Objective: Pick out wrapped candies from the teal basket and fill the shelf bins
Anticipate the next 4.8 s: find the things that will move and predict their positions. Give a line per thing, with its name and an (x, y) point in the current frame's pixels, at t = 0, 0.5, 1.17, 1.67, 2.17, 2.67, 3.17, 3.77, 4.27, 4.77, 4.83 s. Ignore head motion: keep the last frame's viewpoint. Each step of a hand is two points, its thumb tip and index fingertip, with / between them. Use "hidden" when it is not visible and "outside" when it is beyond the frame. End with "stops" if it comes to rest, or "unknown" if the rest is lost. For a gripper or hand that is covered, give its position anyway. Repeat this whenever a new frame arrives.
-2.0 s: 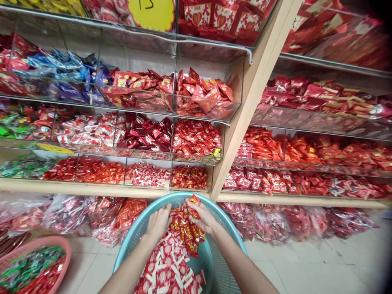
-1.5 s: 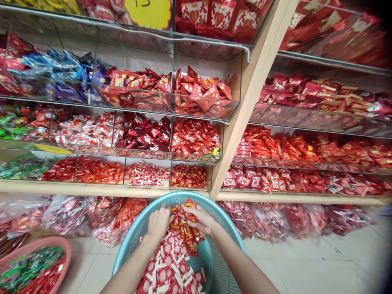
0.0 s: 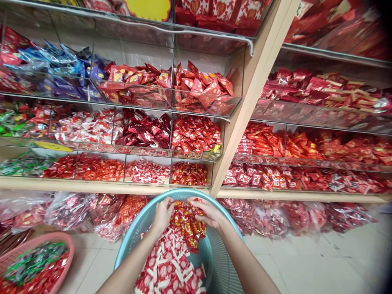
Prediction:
left hand: (175, 203)/(176, 203) (174, 205)/(178, 203) (178, 199)/(179, 201) (183, 199)/(181, 199) (198, 216)/(203, 208) (195, 210)/(195, 209) (187, 212)/(185, 211) (194, 222)/(194, 224) (188, 211)/(189, 213) (178, 202)/(180, 204) (178, 202)/(179, 204)
right hand: (191, 202)/(189, 201) (190, 204)/(187, 202) (196, 198)/(192, 196) (200, 193)/(196, 196) unknown

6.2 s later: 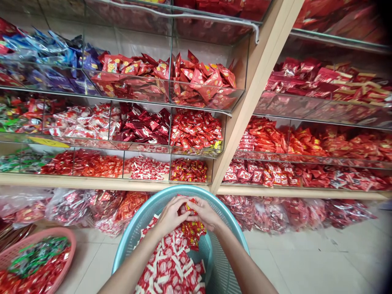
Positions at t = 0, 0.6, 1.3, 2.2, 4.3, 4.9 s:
teal plastic basket: (181, 252) (182, 252) (183, 252) (183, 253) (176, 260) (179, 248)
left hand: (189, 213)/(192, 202) (167, 192)/(162, 194) (167, 192)/(162, 195) (168, 192)/(162, 194) (142, 210)/(135, 218) (169, 195)/(166, 196)
right hand: (188, 202)/(186, 201) (202, 209)/(204, 214) unknown

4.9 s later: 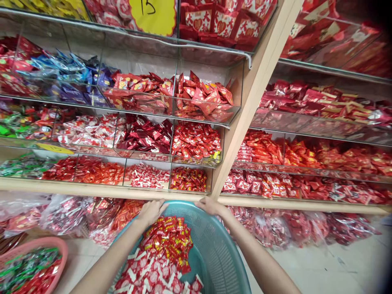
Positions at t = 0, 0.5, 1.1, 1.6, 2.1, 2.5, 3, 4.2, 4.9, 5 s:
teal plastic basket: (178, 261) (168, 245) (165, 247) (165, 249) (170, 250) (179, 266) (179, 267) (180, 271) (180, 274) (181, 275)
handful of red and gold candies: hidden hidden hidden (178, 178) (184, 187) (191, 198) (189, 223) hidden hidden hidden
right hand: (195, 201)/(196, 205) (173, 192)/(174, 169) (172, 191)/(173, 174) (176, 182)/(176, 174) unknown

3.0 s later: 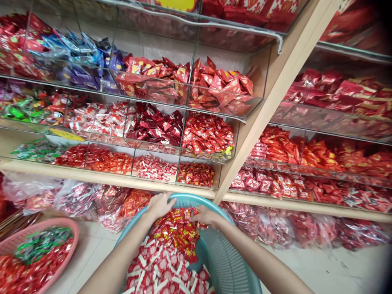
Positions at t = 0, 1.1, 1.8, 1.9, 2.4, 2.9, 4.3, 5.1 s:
teal plastic basket: (185, 256) (186, 261) (186, 263) (187, 264) (188, 266) (187, 264) (186, 266) (186, 267)
right hand: (187, 219)/(190, 219) (181, 210)/(178, 202) (182, 214)/(183, 216) (183, 223)/(185, 223) (181, 240)/(191, 238) (190, 206)/(191, 215) (201, 219)/(198, 215) (197, 213)/(194, 213)

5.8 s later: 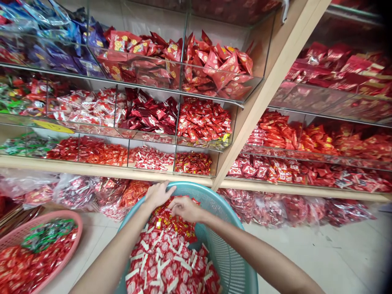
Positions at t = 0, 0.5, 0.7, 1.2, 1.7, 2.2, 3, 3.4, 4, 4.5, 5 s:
teal plastic basket: (186, 249) (187, 248) (187, 248) (186, 247) (186, 246) (185, 244) (185, 243) (185, 243) (182, 239) stops
left hand: (176, 187)/(170, 184) (174, 186)/(169, 184) (174, 186)/(169, 184) (171, 179)/(170, 183) (171, 180)/(170, 184) stops
right hand: (173, 211)/(168, 212) (160, 223)/(158, 224) (161, 222)/(159, 222) (179, 200)/(180, 196) (191, 194)/(188, 193) (197, 200)/(193, 197) (191, 198)/(190, 196) (192, 185)/(193, 186) (177, 170)/(188, 161) (179, 173)/(188, 161) (178, 170)/(190, 160)

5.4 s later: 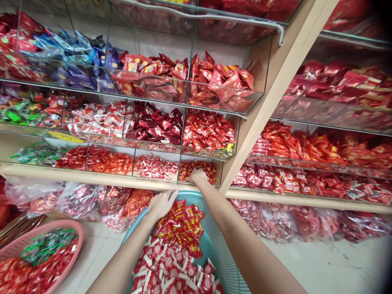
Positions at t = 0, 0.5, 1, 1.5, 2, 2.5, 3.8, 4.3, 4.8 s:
handful of red and gold candies: hidden hidden (198, 167) (200, 178) (190, 194) (187, 197) (194, 199) (194, 201) (189, 206)
left hand: (177, 192)/(174, 195) (177, 192)/(175, 195) (177, 192)/(175, 194) (178, 192)/(175, 193) (177, 192)/(174, 193) (178, 192)/(174, 194) (172, 202)/(172, 202) (172, 209)/(176, 208) (189, 206)/(190, 196)
right hand: (182, 179)/(194, 170) (187, 178)/(193, 171) (193, 167)/(196, 168) (196, 177)/(198, 175) (185, 196)/(187, 191) (184, 200)/(184, 195) (187, 205)/(191, 201) (188, 209)/(193, 206) (186, 217)/(187, 211)

